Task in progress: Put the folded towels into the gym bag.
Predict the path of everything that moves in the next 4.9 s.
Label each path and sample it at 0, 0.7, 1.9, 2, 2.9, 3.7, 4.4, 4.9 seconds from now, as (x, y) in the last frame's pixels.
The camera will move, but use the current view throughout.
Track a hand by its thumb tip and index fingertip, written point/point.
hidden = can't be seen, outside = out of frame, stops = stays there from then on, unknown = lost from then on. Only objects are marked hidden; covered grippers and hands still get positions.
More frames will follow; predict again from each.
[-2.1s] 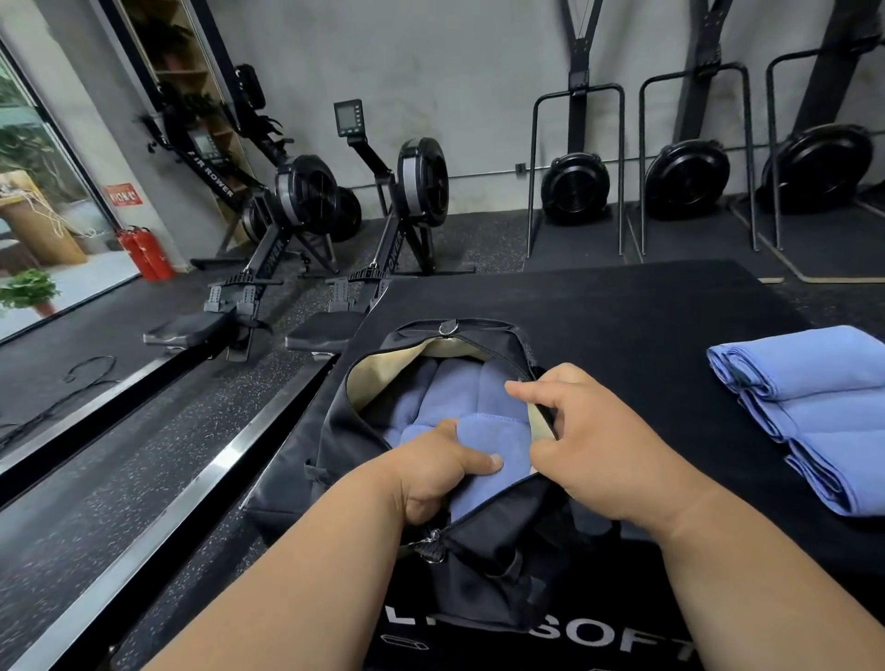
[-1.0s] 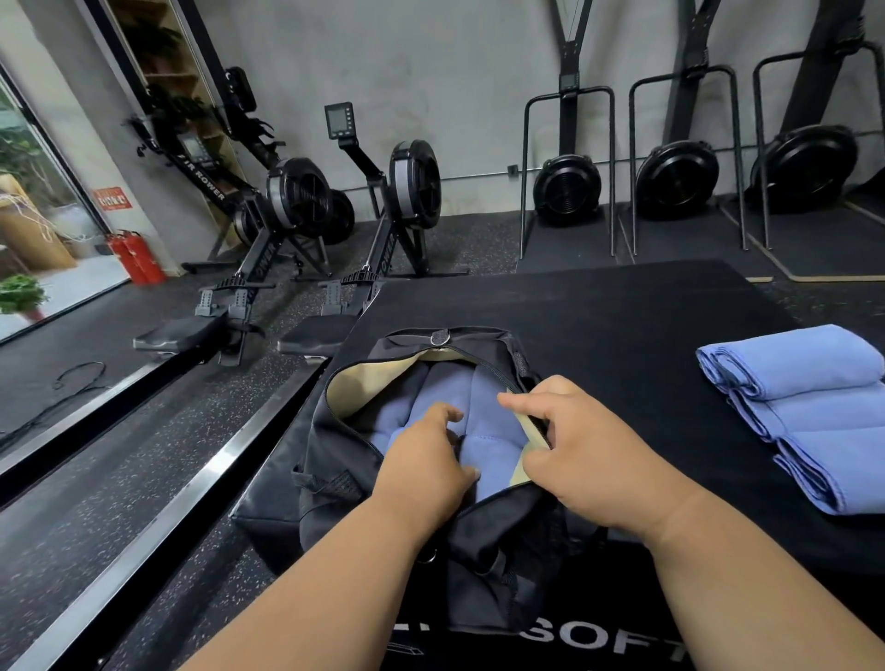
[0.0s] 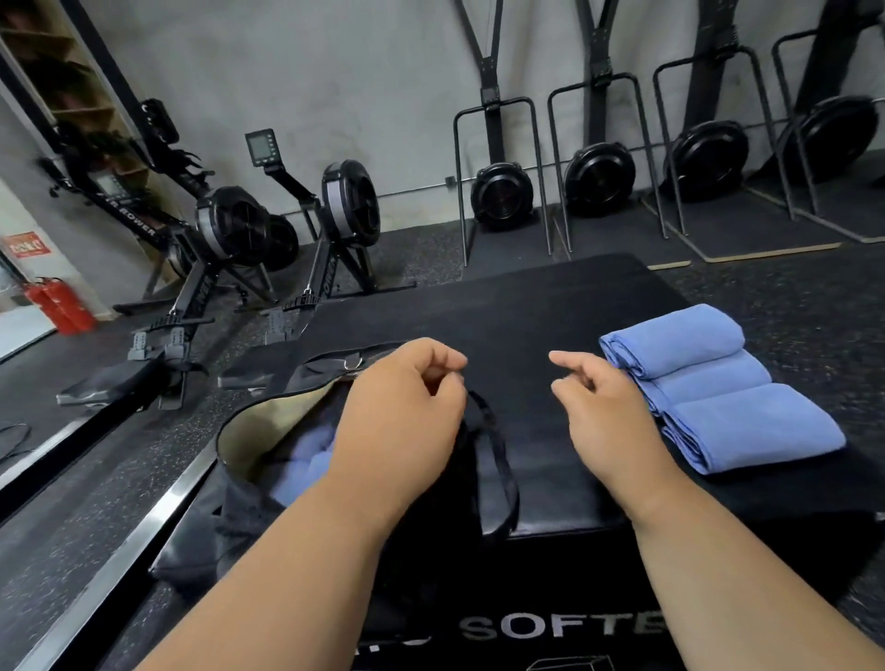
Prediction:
black gym bag: (353, 498) (353, 498) (353, 498) (353, 498) (368, 505) (365, 504) (376, 498) (342, 459)
folded blue towel: (754, 426) (702, 432) (478, 394) (442, 388) (329, 436) (321, 427) (329, 423) (329, 423)
left hand: (453, 376)/(465, 370) (689, 435)/(662, 434) (451, 369)/(422, 338) (382, 391)/(370, 360) (222, 464)/(223, 407) (211, 476)/(217, 410) (327, 442)/(341, 390) (533, 416)/(536, 365)
right hand: (564, 384)/(547, 354) (741, 402)/(770, 390) (509, 393)/(496, 348) (470, 388)/(457, 332) (341, 431)/(331, 392) (328, 412)/(337, 386) (406, 376)/(369, 353) (655, 362)/(658, 338)

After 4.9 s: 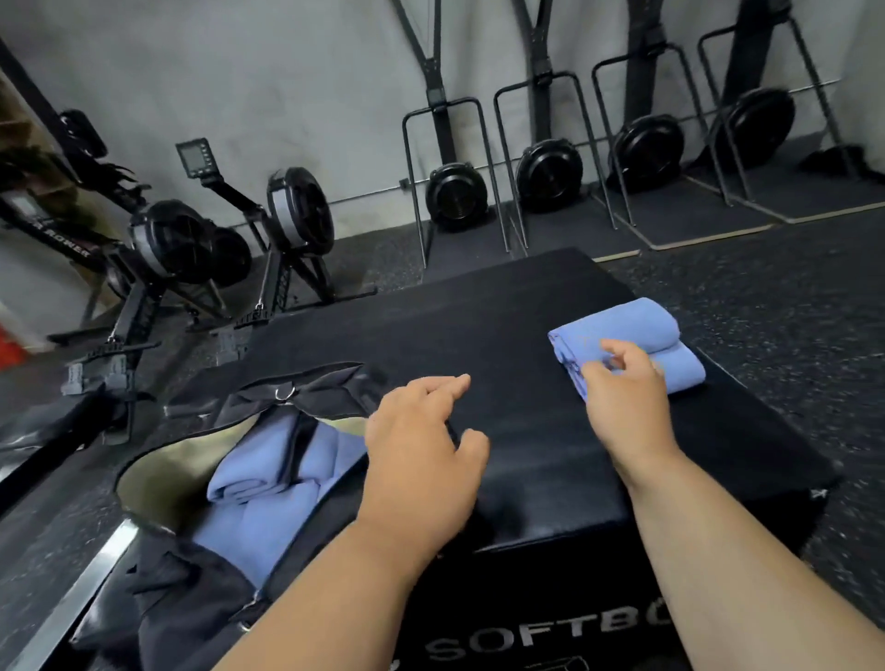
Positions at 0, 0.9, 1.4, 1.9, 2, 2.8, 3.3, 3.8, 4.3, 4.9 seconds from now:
black gym bag: (263, 519) (263, 519) (263, 519) (263, 519) (263, 519) (263, 519) (263, 519) (263, 519) (276, 547) (291, 534)
folded blue towel: (615, 329) (580, 342) (580, 349) (501, 414) (496, 414) (457, 397) (328, 385) (226, 461) (270, 514) (323, 433)
folded blue towel: (657, 374) (602, 388) (602, 391) (553, 463) (548, 466) (544, 443) stops
left hand: (468, 433)/(471, 376) (596, 319)/(580, 340) (594, 340)/(586, 339) (519, 410)/(511, 405) (509, 416)/(514, 415) (424, 432)/(447, 426) (205, 413)/(244, 401) (105, 447)/(138, 440) (225, 505)/(234, 492) (286, 439)/(318, 442)
right hand: (592, 361)/(595, 336) (661, 361)/(689, 333) (652, 361)/(680, 329) (573, 381)/(564, 373) (554, 383)/(553, 385) (470, 355)/(489, 360) (328, 345)/(332, 347) (199, 482)/(185, 424) (312, 434)/(313, 435) (351, 404)/(318, 373)

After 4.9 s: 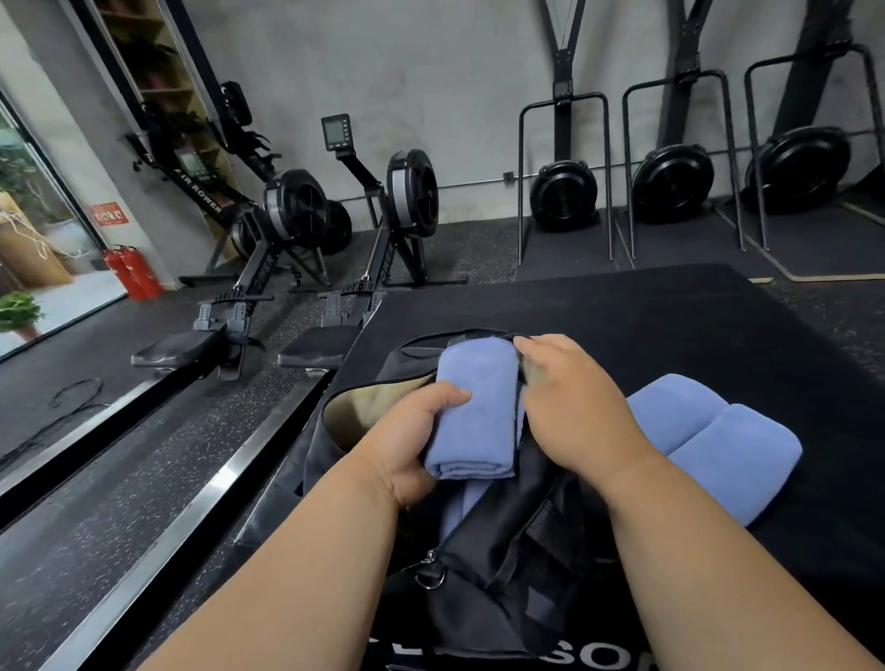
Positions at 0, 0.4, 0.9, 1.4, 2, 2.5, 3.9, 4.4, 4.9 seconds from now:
black gym bag: (463, 498) (462, 494) (458, 494) (468, 499) (448, 487) (448, 487) (448, 487) (452, 503) (446, 490)
folded blue towel: (474, 408) (481, 439) (494, 399) (495, 403) (477, 404) stops
folded blue towel: (733, 463) (733, 463) (733, 463) (733, 463) (733, 463) (733, 464) (557, 490) (452, 431) (389, 481)
left hand: (468, 406)/(488, 416) (493, 439)/(477, 413) (499, 403)/(459, 376) (487, 430)/(466, 395) (644, 425)/(653, 404) (724, 476)/(677, 466) (521, 433)/(517, 404) (353, 526)/(379, 492) (321, 554)/(337, 554)
right hand: (539, 385)/(504, 348) (543, 384)/(514, 333) (545, 393)/(522, 332) (544, 401)/(519, 338) (710, 389)/(683, 360) (769, 438)/(768, 451) (567, 481)/(539, 462) (477, 417)/(436, 387) (379, 493)/(393, 458)

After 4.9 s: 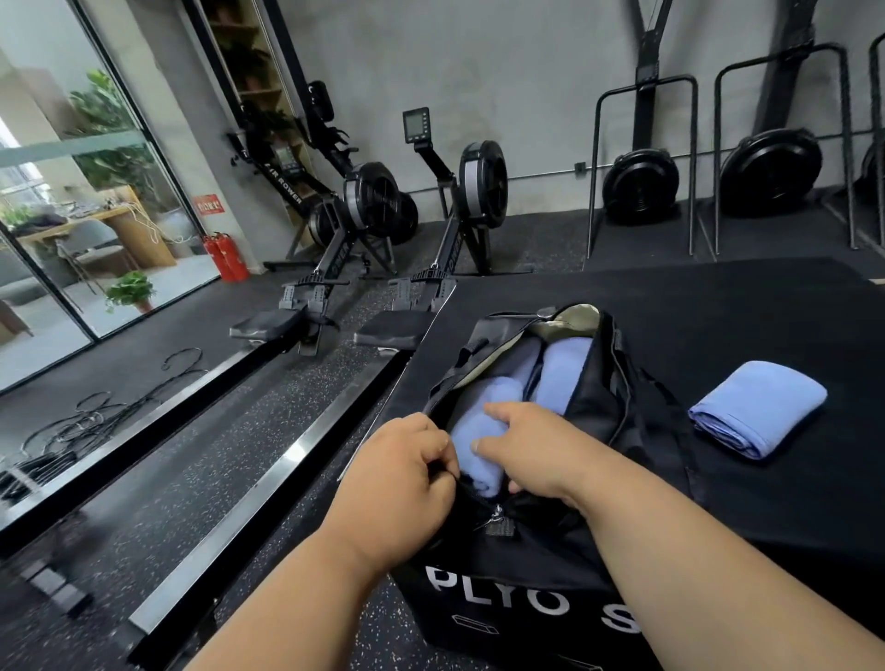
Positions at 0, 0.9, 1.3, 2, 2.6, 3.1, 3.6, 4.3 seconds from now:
black gym bag: (539, 443) (546, 450) (554, 453) (594, 428) (594, 428) (594, 428) (594, 428) (554, 458)
folded blue towel: (484, 433) (481, 445) (497, 454) (495, 441) stops
folded blue towel: (758, 408) (758, 408) (758, 408) (758, 408) (780, 401) (790, 396) (767, 379) (501, 394)
left hand: (436, 479)/(450, 480) (440, 482)/(455, 488) (470, 466)/(479, 471) (671, 428)/(680, 433) (745, 403)/(684, 397) (790, 413)/(757, 389) (728, 366)/(736, 321) (466, 381)/(455, 351)
right hand: (479, 440)/(487, 415) (503, 466)/(474, 430) (540, 459)/(498, 443) (770, 406)/(734, 404) (838, 426)/(825, 394) (834, 394)/(855, 374) (791, 377)/(737, 339) (569, 411)/(566, 424)

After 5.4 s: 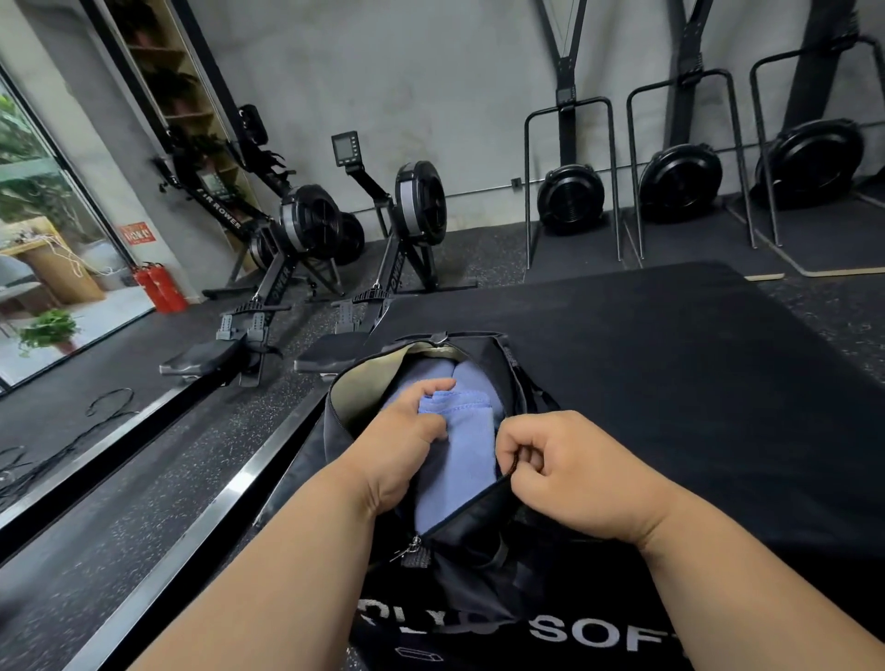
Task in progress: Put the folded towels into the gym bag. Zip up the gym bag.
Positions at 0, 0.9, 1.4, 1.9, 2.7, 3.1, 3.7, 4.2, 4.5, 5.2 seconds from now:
black gym bag: (449, 477) (442, 481) (440, 484) (434, 486) (446, 471) (499, 421) (593, 443) (594, 441) (555, 398) (573, 427)
folded blue towel: (456, 454) (466, 464) (443, 475) (443, 475) (443, 475) hidden hidden hidden hidden hidden
left hand: (448, 439)/(463, 389) (472, 475)/(440, 414) (433, 472)/(435, 439) (390, 505)/(396, 483) (357, 405)/(361, 431) (423, 300)/(432, 287) (505, 385)/(469, 392) (485, 393)/(463, 409) (444, 304)/(443, 304) (580, 327)/(564, 356)
right hand: (531, 469)/(512, 477) (531, 467)/(518, 479) (521, 468)/(505, 478) (477, 457)/(458, 457) (516, 370)/(540, 383) (609, 322)/(622, 359) (671, 332)/(680, 351) (694, 368)/(694, 365) (643, 353)/(650, 357) (651, 368)/(664, 369)

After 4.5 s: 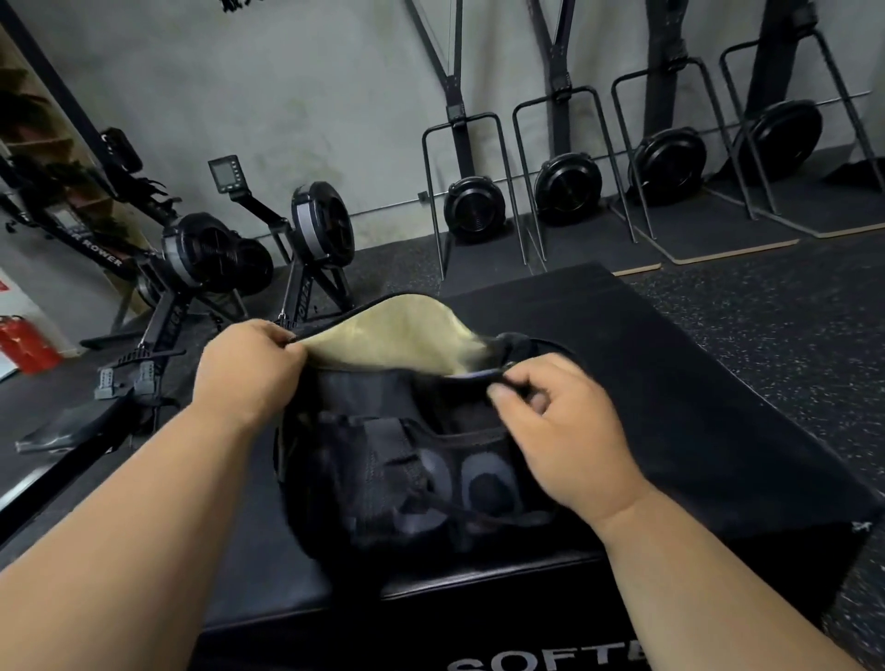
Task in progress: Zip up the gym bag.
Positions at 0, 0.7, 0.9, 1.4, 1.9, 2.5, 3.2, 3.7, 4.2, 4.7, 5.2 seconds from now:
black gym bag: (422, 443) (452, 465) (460, 460) (457, 459) (441, 461) (431, 463) (415, 472) (432, 464) (433, 457) (416, 463) (419, 462)
left hand: (301, 352)/(302, 351) (452, 356)/(441, 388) (468, 330)/(462, 342) (480, 315)/(479, 326) (418, 409)/(384, 430) (301, 417)/(307, 405) (273, 401)/(289, 434) (262, 409)/(260, 426) (262, 418)/(263, 429) (252, 435)/(255, 438) (255, 432)/(258, 438)
right hand: (495, 386)/(502, 390) (514, 394)/(528, 392) (508, 382)/(523, 374) (512, 356)/(534, 389) (575, 332)/(582, 372) (568, 336)/(569, 373) (522, 348)/(549, 321) (396, 385)/(398, 365) (336, 429)/(320, 417) (260, 420)/(259, 427) (272, 420)/(266, 424)

